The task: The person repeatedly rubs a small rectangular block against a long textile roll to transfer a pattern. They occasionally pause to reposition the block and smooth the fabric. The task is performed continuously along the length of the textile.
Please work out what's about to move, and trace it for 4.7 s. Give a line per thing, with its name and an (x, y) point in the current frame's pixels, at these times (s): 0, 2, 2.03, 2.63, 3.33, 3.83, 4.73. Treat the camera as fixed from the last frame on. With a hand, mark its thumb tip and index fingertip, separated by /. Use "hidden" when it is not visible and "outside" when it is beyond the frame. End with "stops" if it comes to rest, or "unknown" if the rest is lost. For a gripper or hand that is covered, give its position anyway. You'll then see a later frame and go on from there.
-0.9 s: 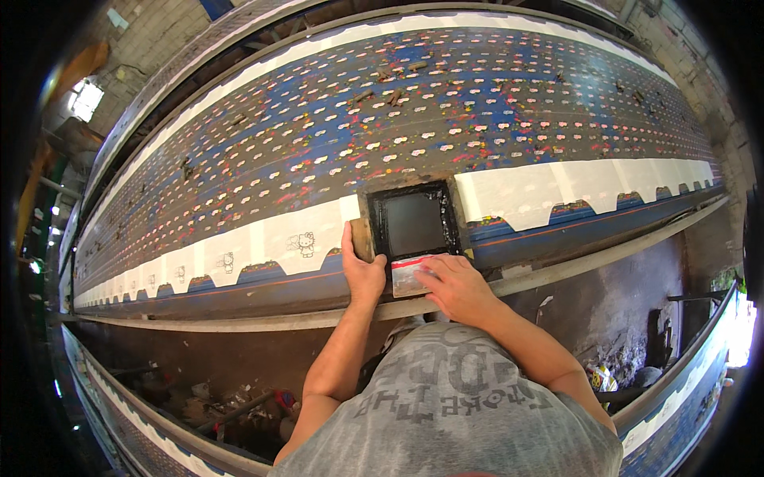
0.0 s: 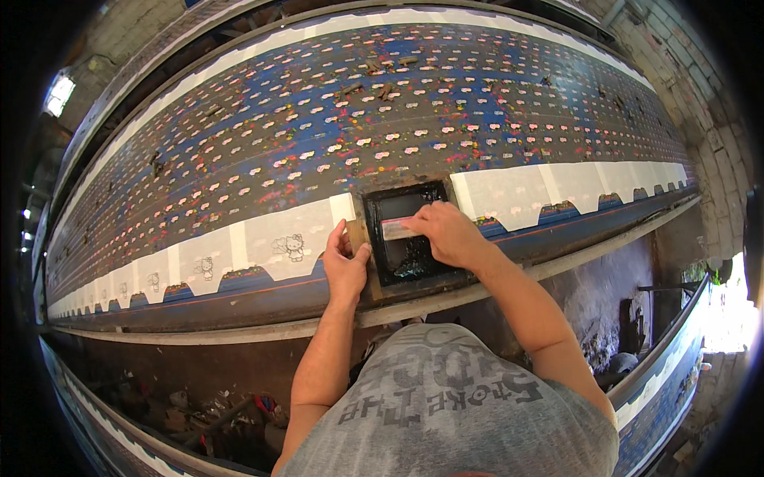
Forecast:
black-inked wooden printing screen: (411, 236) (508, 217) (509, 217) (510, 217) (509, 215) (535, 204) (575, 199)
metal squeegee with red stripe: (406, 228) (522, 254) (522, 254) (509, 191) (520, 246) (542, 245) (592, 229)
left hand: (367, 246)/(343, 220) (483, 238)/(452, 208) (484, 238)/(452, 208) (476, 223)/(453, 203) (482, 225)/(454, 203) (506, 229)/(480, 197) (561, 217)/(540, 188)
right hand: (431, 234)/(407, 225) (532, 269)/(527, 253) (533, 268)/(526, 253) (525, 193)/(513, 187) (535, 256)/(524, 244) (570, 246)/(571, 233) (601, 244)/(599, 230)

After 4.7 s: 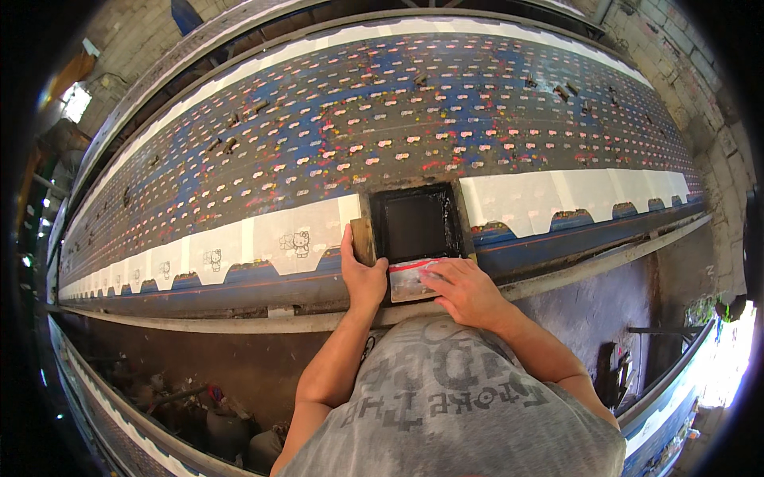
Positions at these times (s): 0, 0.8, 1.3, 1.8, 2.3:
black-inked wooden printing screen: (415, 234) (414, 242) (412, 239) (413, 236) (457, 222)
metal squeegee with red stripe: (415, 279) (406, 205) (413, 260) (420, 279) (465, 269)
left hand: (382, 259)/(347, 225) (364, 246)/(345, 225) (365, 245)/(346, 224) (376, 250)/(348, 226) (415, 247)/(382, 208)
right hand: (440, 301)/(427, 281) (433, 207)/(416, 197) (440, 269)/(417, 259) (445, 292)/(444, 272) (500, 266)/(502, 248)

